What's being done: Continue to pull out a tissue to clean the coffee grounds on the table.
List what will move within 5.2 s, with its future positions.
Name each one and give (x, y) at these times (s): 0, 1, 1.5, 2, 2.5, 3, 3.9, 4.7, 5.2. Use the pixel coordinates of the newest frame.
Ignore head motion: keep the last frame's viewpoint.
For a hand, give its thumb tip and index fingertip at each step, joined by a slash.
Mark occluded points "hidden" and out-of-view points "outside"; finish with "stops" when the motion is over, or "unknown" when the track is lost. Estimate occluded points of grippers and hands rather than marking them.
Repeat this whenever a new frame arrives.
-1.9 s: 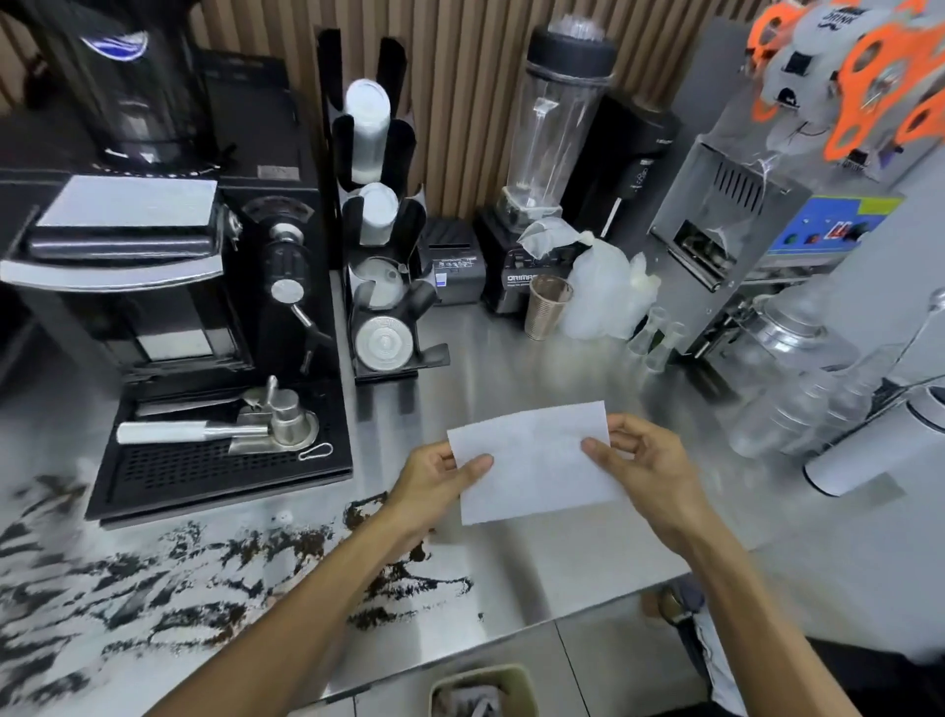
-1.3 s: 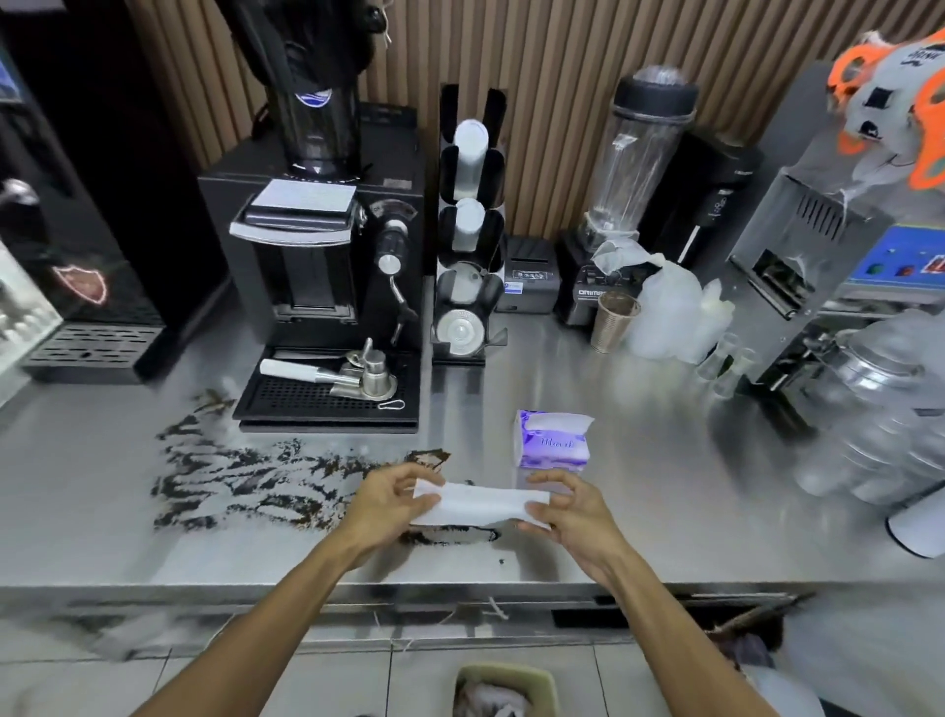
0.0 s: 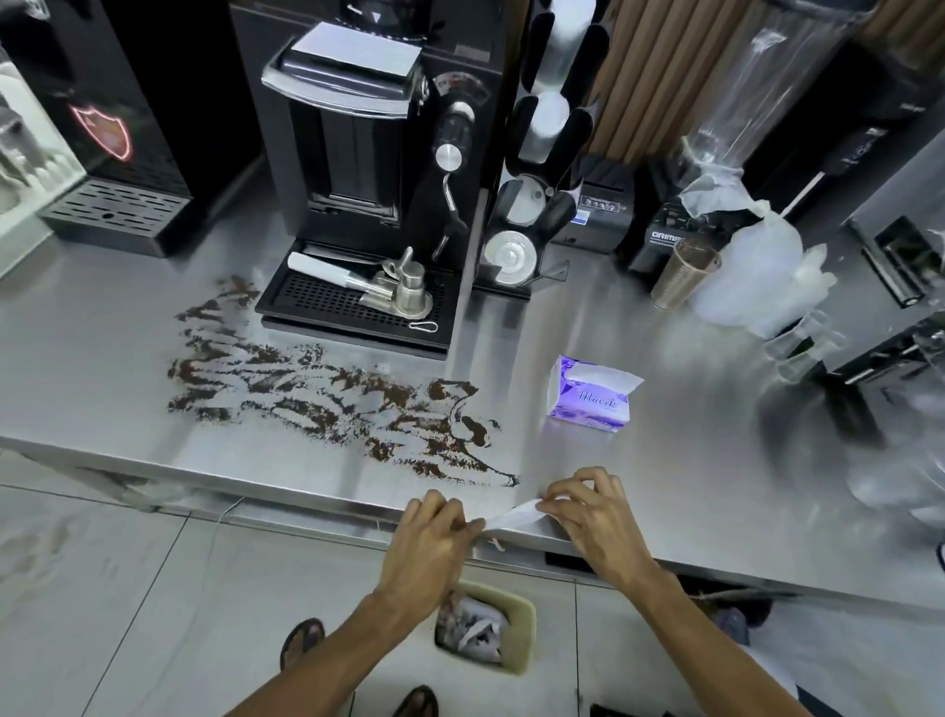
white paper tissue: (512, 517) (502, 477) (480, 498) (469, 478) (464, 461) (451, 429) (430, 402) (428, 407) (426, 400)
left hand: (468, 553)/(482, 533) (466, 514)/(472, 495) (431, 528)/(442, 508) (434, 499)/(433, 493) (427, 479)/(432, 465) (409, 456)/(418, 441) (427, 422)/(419, 417) (426, 412)/(435, 396) (430, 411)/(431, 372)
right hand: (548, 511)/(539, 508) (535, 466)/(525, 464) (529, 488)/(519, 491) (501, 467)/(504, 463) (497, 454)/(512, 428) (490, 427)/(487, 390) (447, 419)/(438, 381) (432, 427)/(433, 380) (433, 426)/(434, 378)

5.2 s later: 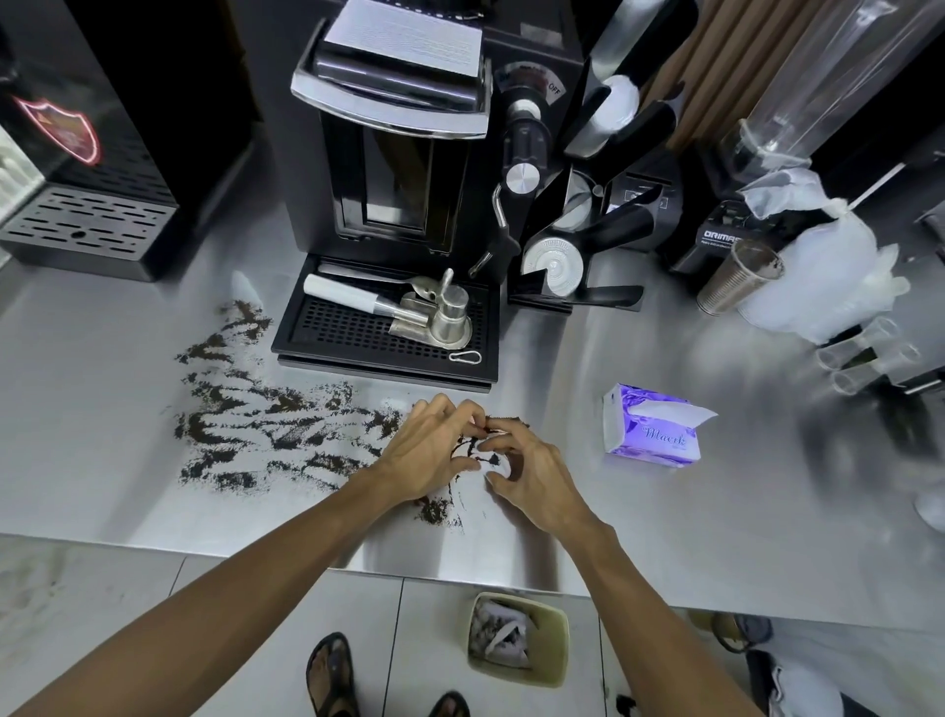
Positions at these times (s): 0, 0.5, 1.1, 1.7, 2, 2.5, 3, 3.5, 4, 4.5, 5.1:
white paper tissue: (484, 455) (485, 462) (493, 469) (574, 551) (627, 623) (592, 652) (515, 638) (501, 640) stops
left hand: (485, 463)/(484, 418) (484, 467)/(489, 421) (482, 477)/(492, 440) (579, 577)/(591, 541) (643, 669)/(655, 626) (602, 679)/(607, 648) (516, 657)/(519, 625) (526, 671)/(515, 660) (617, 705)/(620, 667) (652, 544)/(646, 491) (646, 459)/(634, 397)
right hand: (489, 478)/(487, 423) (485, 481)/(493, 427) (486, 486)/(501, 435) (583, 586)/(604, 533) (658, 681)/(669, 622) (609, 687)/(619, 637) (526, 662)/(534, 634) (559, 691)/(563, 668) (648, 709)/(646, 681) (697, 531)/(700, 510) (685, 394)/(676, 391)

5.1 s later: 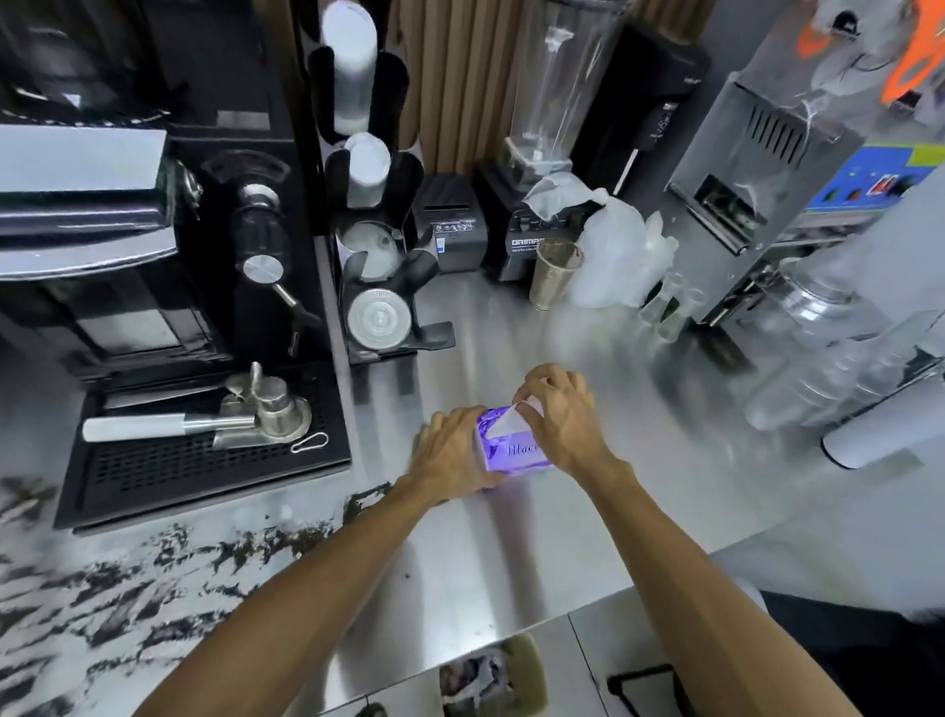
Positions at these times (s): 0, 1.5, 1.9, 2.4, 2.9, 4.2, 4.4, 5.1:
white paper tissue: (511, 420) (449, 592) (468, 619) (499, 644) (432, 631) (326, 673) (339, 656) (373, 474)
purple tissue pack: (512, 446) (512, 468) stops
left hand: (515, 477)/(492, 418) (394, 636)/(405, 605) (433, 652)/(431, 630) (468, 700)/(475, 676) (402, 698)/(406, 663) outside/(280, 709) outside/(299, 691) (321, 524)/(331, 500)
right hand: (526, 404)/(520, 403) (509, 582)/(504, 554) (508, 625)/(505, 611) (541, 628)/(521, 632) (469, 606)/(457, 605) (381, 666)/(363, 658) (394, 664)/(374, 652) (412, 481)/(406, 472)

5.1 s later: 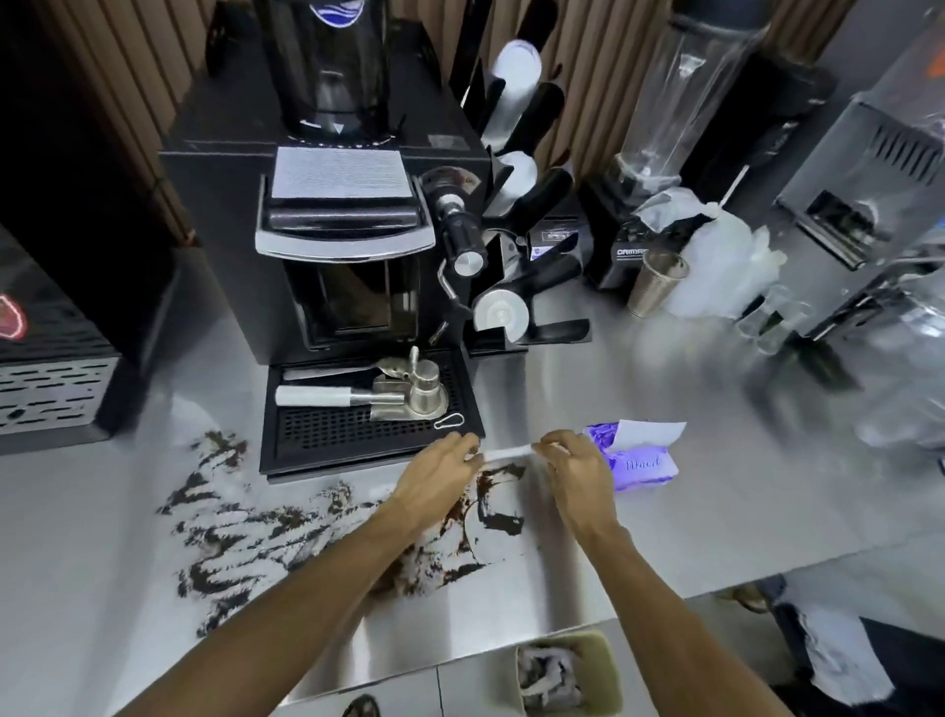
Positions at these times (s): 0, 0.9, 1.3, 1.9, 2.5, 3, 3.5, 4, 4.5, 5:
white paper tissue: (506, 452) (506, 476) (501, 508) (466, 534) (445, 544) (450, 542) (443, 541) stops
left hand: (462, 492)/(470, 472) (465, 474)/(485, 463) (460, 494)/(488, 490) (419, 516)/(459, 523) (447, 548)/(450, 530) (452, 545)/(455, 537) (447, 545)/(464, 523) (443, 547)/(453, 533) (437, 542)/(453, 523) (448, 552)/(470, 504)
right hand: (544, 461)/(539, 453) (549, 495)/(536, 496) (530, 541)/(521, 539) (490, 573)/(480, 566) (459, 561)/(463, 575) (457, 551)/(479, 533) (458, 546)/(465, 527) (459, 553)/(459, 551) (458, 560)/(465, 530) (451, 549)/(466, 527)

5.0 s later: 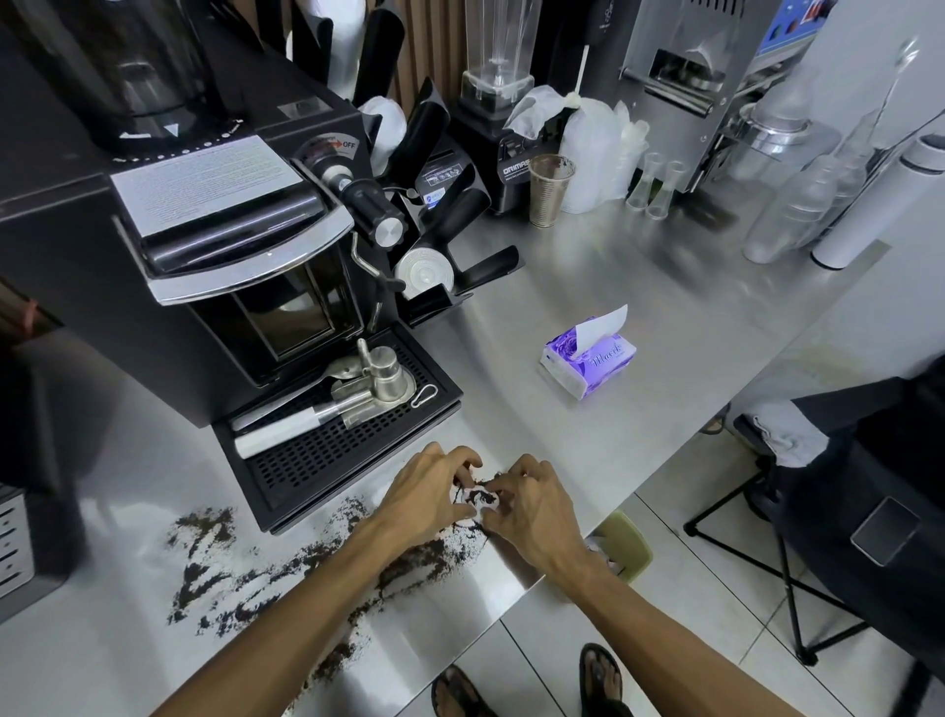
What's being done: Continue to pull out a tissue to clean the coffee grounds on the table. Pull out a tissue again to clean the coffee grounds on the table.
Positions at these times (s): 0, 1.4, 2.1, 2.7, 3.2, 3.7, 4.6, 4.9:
white paper tissue: (481, 498) (617, 486) (680, 519) (604, 552) (595, 563) stops
white paper tissue: (601, 327) (601, 327) (601, 327) (601, 327) (601, 327) (601, 327) (588, 334) (593, 309)
left hand: (480, 510)/(480, 460) (656, 496)/(648, 454) (718, 523)/(699, 496) (616, 562)/(598, 545) (627, 568)/(618, 558) (711, 501)/(699, 486) (618, 386)/(570, 334) (601, 384)/(559, 344)
right hand: (481, 506)/(484, 481) (654, 499)/(650, 483) (717, 527)/(712, 511) (622, 562)/(614, 546) (670, 545)/(660, 536) (728, 499)/(716, 491) (599, 329)/(591, 316) (588, 292)/(591, 288)

